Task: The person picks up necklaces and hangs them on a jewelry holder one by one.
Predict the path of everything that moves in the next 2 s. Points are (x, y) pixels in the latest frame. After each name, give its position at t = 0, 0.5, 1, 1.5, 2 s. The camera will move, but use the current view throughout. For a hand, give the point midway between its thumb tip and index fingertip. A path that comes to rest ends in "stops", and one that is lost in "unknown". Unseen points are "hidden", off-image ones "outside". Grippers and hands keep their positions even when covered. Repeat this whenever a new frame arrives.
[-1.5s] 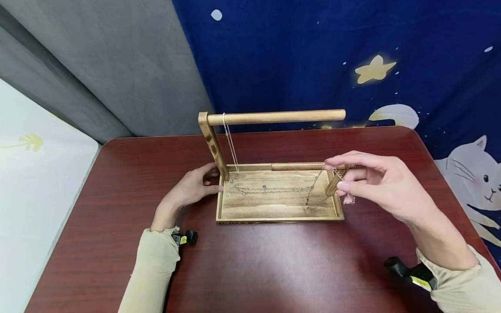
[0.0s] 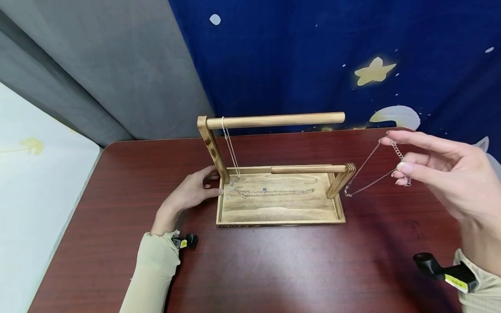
thin chain necklace with small charms: (376, 170) (373, 157) (362, 143) (347, 136) (339, 133)
right hand: (394, 150) (391, 134) (381, 119) (368, 110) (358, 104)

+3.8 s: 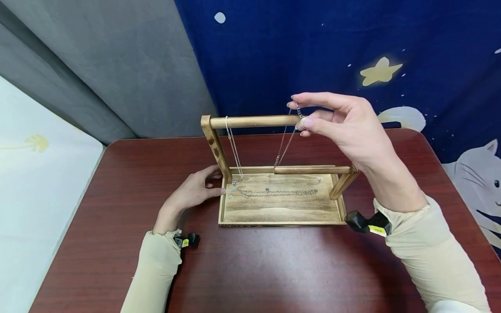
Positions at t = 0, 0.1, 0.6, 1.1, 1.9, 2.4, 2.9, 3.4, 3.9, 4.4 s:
thin chain necklace with small charms: (287, 137) (285, 137) (270, 141) (264, 144) (254, 150) (248, 149) (254, 149) stops
right hand: (294, 110) (289, 111) (268, 118) (255, 120) (241, 132) (243, 140) (244, 142) (247, 147) (260, 149) (271, 153)

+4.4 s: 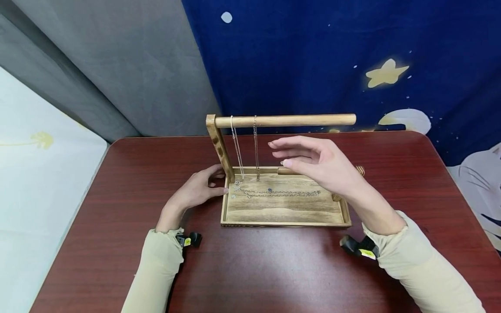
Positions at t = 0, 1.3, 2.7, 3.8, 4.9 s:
right hand: (274, 153) (302, 163) (306, 191) (299, 194) (291, 192)

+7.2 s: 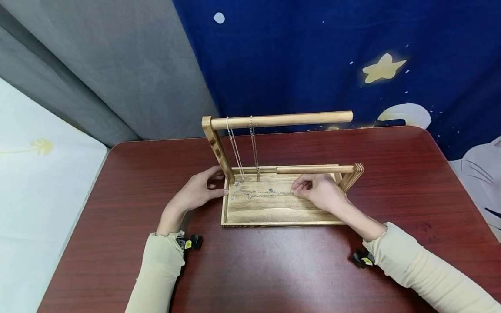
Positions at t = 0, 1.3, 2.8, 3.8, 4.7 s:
thick link chain necklace: (276, 193) (277, 194) (286, 203) (297, 200) (312, 197)
right hand: (290, 192) (290, 189) (291, 197) (304, 184) (327, 176)

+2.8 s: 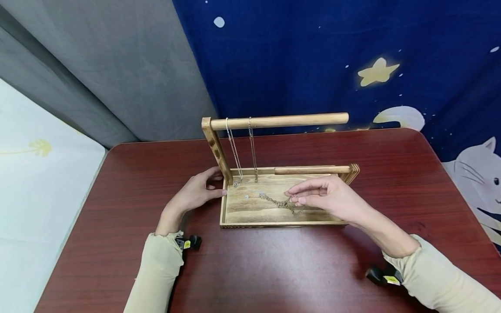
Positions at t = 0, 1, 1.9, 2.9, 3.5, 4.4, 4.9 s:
thick link chain necklace: (284, 203) (294, 199) (310, 196) (334, 179) (361, 173) (378, 156) (385, 147)
right hand: (289, 197) (302, 184) (323, 175) (351, 163) (381, 155) (414, 132) (422, 116)

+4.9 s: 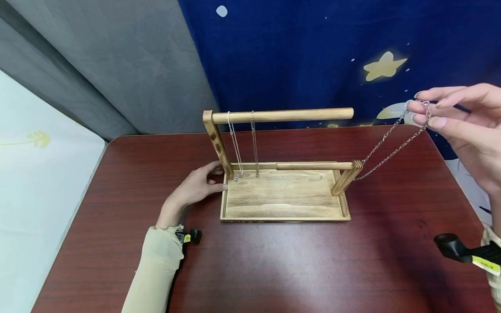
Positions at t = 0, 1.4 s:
thick link chain necklace: (391, 143) (357, 122)
right hand: (430, 113) (378, 88)

